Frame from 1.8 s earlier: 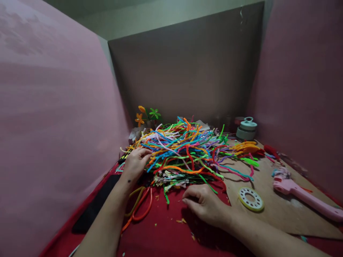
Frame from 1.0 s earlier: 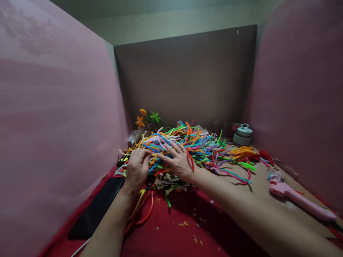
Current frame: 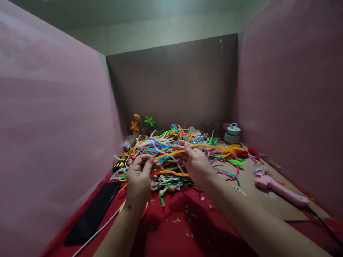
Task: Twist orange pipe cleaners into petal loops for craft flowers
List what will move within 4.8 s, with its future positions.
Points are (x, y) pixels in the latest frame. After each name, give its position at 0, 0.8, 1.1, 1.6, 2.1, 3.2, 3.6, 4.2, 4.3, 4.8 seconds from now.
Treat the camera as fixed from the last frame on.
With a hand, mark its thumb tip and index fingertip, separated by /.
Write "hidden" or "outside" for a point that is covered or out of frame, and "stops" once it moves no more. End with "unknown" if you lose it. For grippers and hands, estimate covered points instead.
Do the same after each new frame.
orange pipe cleaner: (173, 153) (183, 159) (182, 160) (187, 172) (183, 173) (198, 209) (200, 212) (205, 217) (207, 218) (211, 216)
left hand: (154, 157)/(151, 158) (162, 152)/(163, 154) (150, 156)/(154, 155) (154, 161)/(158, 159) (148, 160)/(151, 158) (188, 166)/(189, 168) (188, 167)/(186, 174) (190, 173)/(189, 173) (190, 173)/(189, 175) (178, 163)/(174, 169)
right hand: (182, 145)/(178, 145) (205, 148)/(204, 149) (211, 146)/(213, 147) (212, 149)/(211, 149) (209, 153)/(207, 153) (194, 173)/(193, 171) (190, 178)/(191, 175) (192, 180)/(195, 179) (192, 180)/(196, 180) (188, 183)/(185, 189)

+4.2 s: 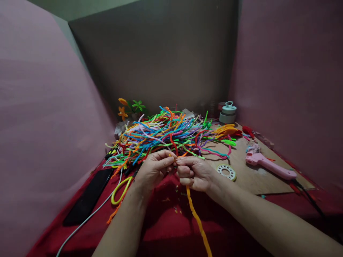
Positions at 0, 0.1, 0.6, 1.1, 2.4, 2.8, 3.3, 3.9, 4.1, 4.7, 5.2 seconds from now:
orange pipe cleaner: (189, 198) (191, 199) (196, 196) (191, 168) (161, 150) (162, 152) (159, 157) (160, 160) (159, 161) (160, 165) (160, 151)
left hand: (175, 157)/(175, 158) (176, 157)/(175, 160) (164, 148)/(160, 154) (190, 169)/(191, 156) (168, 151)/(171, 153) (166, 151)/(170, 152) (158, 145)/(159, 146) (153, 143)/(154, 145) (153, 143)/(154, 145) (145, 142)/(148, 143) (169, 154)/(170, 154)
right hand: (178, 164)/(181, 163) (178, 164)/(182, 164) (173, 168)/(171, 173) (195, 134)/(193, 134) (172, 158)/(168, 166) (170, 160)/(172, 172) (167, 163)/(176, 176) (173, 167)/(169, 175) (169, 171)/(168, 178) (164, 169)/(164, 178) (172, 160)/(170, 168)

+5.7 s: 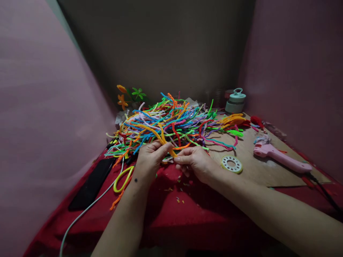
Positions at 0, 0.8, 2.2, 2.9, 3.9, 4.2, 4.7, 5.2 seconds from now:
orange pipe cleaner: (163, 141) (183, 134) (182, 134) (174, 140) (178, 141) (172, 149) (161, 163) (175, 150)
left hand: (173, 145)/(170, 153) (183, 154)/(181, 155) (185, 156)/(185, 158) (177, 149)/(175, 150) (177, 154)/(174, 159) (175, 161)/(168, 166) (165, 161)/(164, 157) (179, 156)/(173, 165)
right hand: (173, 160)/(177, 164) (181, 145)/(181, 144) (181, 144)/(182, 147) (177, 153)/(179, 156) (177, 160)/(178, 163) (180, 162)/(178, 169) (177, 164)/(176, 169) (179, 162)/(179, 169)

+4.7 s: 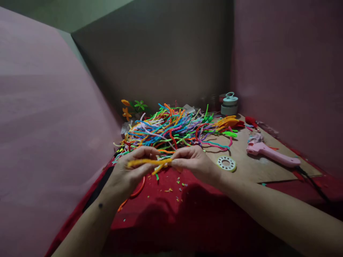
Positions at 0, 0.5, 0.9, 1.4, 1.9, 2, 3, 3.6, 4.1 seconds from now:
orange pipe cleaner: (157, 163) (169, 152) (175, 145) (175, 143) (176, 150) (176, 152) (174, 157) (174, 160) (177, 163)
left hand: (161, 162)/(160, 159) (173, 158)/(169, 166) (175, 153)/(172, 158) (173, 148)/(174, 150) (173, 152)/(171, 158) (173, 153)/(171, 159) (173, 152)/(173, 157) stops
right hand: (171, 164)/(170, 168) (173, 163)/(174, 168) (177, 156)/(177, 163) (176, 152)/(176, 157) (176, 151)/(172, 149) (175, 152)/(172, 151) (174, 159)/(178, 165) stops

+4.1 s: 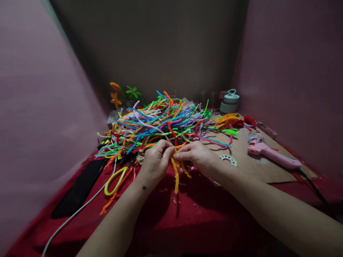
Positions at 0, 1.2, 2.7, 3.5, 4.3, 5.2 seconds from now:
orange pipe cleaner: (176, 161) (181, 167) (176, 159) (176, 158) (177, 151) (180, 144)
left hand: (173, 149)/(174, 152) (178, 150)/(176, 154) (175, 148)/(175, 151) (175, 147)/(172, 153) (172, 145)/(171, 141) (178, 161)/(189, 156)
right hand: (173, 157)/(178, 164) (171, 163)/(176, 170) (171, 159)/(172, 170) (171, 158)/(169, 167) (174, 152)/(172, 155) (178, 151)/(180, 149)

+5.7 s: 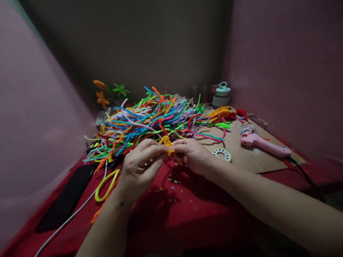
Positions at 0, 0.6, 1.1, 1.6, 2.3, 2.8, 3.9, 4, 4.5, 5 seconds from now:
left hand: (165, 156)/(171, 155) (165, 157)/(166, 160) (165, 158)/(166, 163) (167, 155)/(162, 143) (173, 155)/(169, 148) (174, 162)/(170, 138) (170, 150)/(169, 153) (169, 149)/(168, 152) (166, 149)/(166, 150) (165, 148)/(163, 150)
right hand: (169, 151)/(172, 152) (171, 152)/(172, 155) (169, 155)/(172, 159) (168, 151)/(171, 153) (166, 150)/(172, 155) (167, 150)/(170, 152) (170, 137)/(173, 144) (171, 138)/(174, 144) (170, 138)/(172, 145) (167, 146)/(171, 147)

